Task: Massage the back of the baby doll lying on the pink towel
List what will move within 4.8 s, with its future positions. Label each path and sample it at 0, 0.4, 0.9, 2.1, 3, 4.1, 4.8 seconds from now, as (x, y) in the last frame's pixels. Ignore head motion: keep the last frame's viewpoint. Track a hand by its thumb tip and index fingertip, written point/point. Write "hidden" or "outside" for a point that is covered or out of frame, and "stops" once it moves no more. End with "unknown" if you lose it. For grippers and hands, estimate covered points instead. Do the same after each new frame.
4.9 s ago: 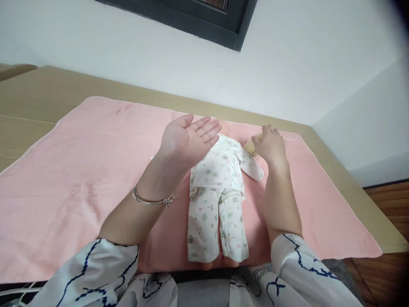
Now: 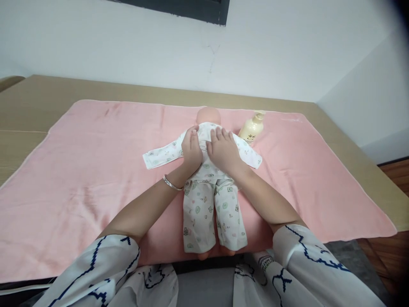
left hand: (193, 129)/(200, 128) (194, 129)/(201, 128) (195, 130)/(201, 129) (211, 144)/(212, 136) (206, 138)/(204, 131) (203, 136)/(204, 130) (202, 138)/(204, 131)
right hand: (208, 142)/(211, 130) (207, 140)/(210, 127) (207, 143)/(213, 129) (213, 135)/(214, 131) (212, 145)/(211, 133) stops

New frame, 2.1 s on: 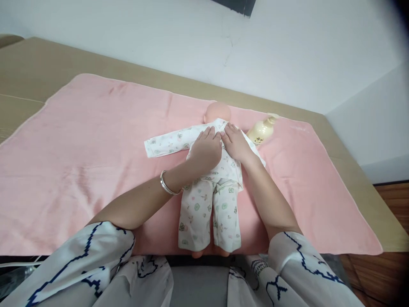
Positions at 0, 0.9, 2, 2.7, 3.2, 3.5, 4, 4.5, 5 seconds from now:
left hand: (218, 141)/(219, 134) (213, 135)/(211, 127) (210, 132)/(211, 126) (209, 133)/(212, 127) unknown
right hand: (222, 133)/(221, 129) (218, 143)/(219, 130) (216, 141)/(217, 127) (217, 142)/(217, 133) (220, 140)/(217, 130) (220, 137)/(220, 125) (220, 135)/(221, 124) (220, 138)/(222, 126) (222, 133)/(223, 123)

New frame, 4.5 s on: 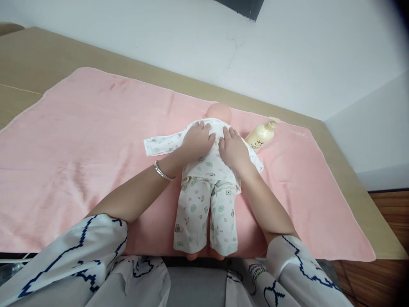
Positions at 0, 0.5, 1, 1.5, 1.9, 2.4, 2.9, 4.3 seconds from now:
left hand: (212, 134)/(211, 130) (216, 140)/(212, 128) (216, 141)/(211, 126) (210, 135)/(208, 131) (213, 134)/(210, 125) (211, 129)/(209, 120) (211, 128)/(210, 121) (262, 95)/(269, 108)
right hand: (221, 139)/(223, 127) (223, 135)/(224, 124) (224, 137)/(223, 129) (222, 142)/(218, 132) (220, 136)/(222, 124) (217, 139)/(214, 127) (219, 138)/(217, 124) (269, 125)/(260, 118)

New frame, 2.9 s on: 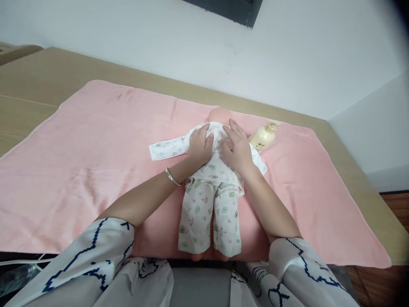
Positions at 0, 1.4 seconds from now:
left hand: (212, 133)/(211, 125) (260, 99)/(269, 111)
right hand: (220, 142)/(217, 128) (269, 128)/(260, 121)

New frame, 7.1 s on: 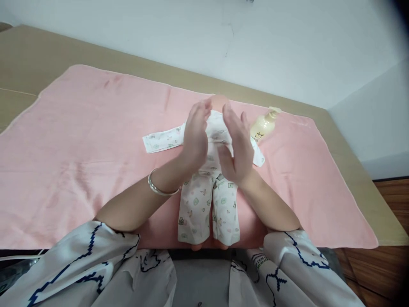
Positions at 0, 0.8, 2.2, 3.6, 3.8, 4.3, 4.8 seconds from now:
left hand: (198, 105)/(213, 105) (198, 116)/(203, 114) (205, 123)/(209, 117) (210, 127)/(213, 126) (210, 130)/(213, 127) (211, 129)/(212, 126) (214, 129)/(212, 120)
right hand: (225, 146)/(224, 108) (213, 140)/(212, 125) (217, 130)/(224, 119) (219, 138)/(215, 131) (222, 134)/(216, 127) (222, 137)/(218, 140) (223, 130)/(223, 119)

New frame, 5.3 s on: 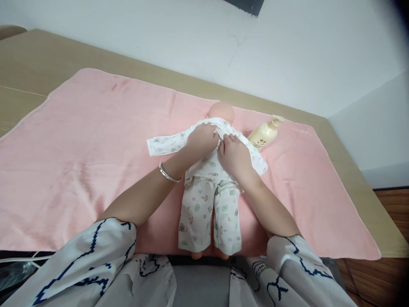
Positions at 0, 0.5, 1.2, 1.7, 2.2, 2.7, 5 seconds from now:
left hand: (212, 134)/(215, 137) (217, 141)/(216, 143) (218, 143)/(221, 140) (215, 134)/(216, 133) (217, 134)/(216, 127) (213, 134)/(214, 136) unknown
right hand: (223, 142)/(221, 143) (226, 135)/(223, 128) (226, 135)/(224, 126) (223, 141)/(219, 133) (223, 138)/(223, 124) (218, 145)/(221, 134) (223, 136)/(223, 125)

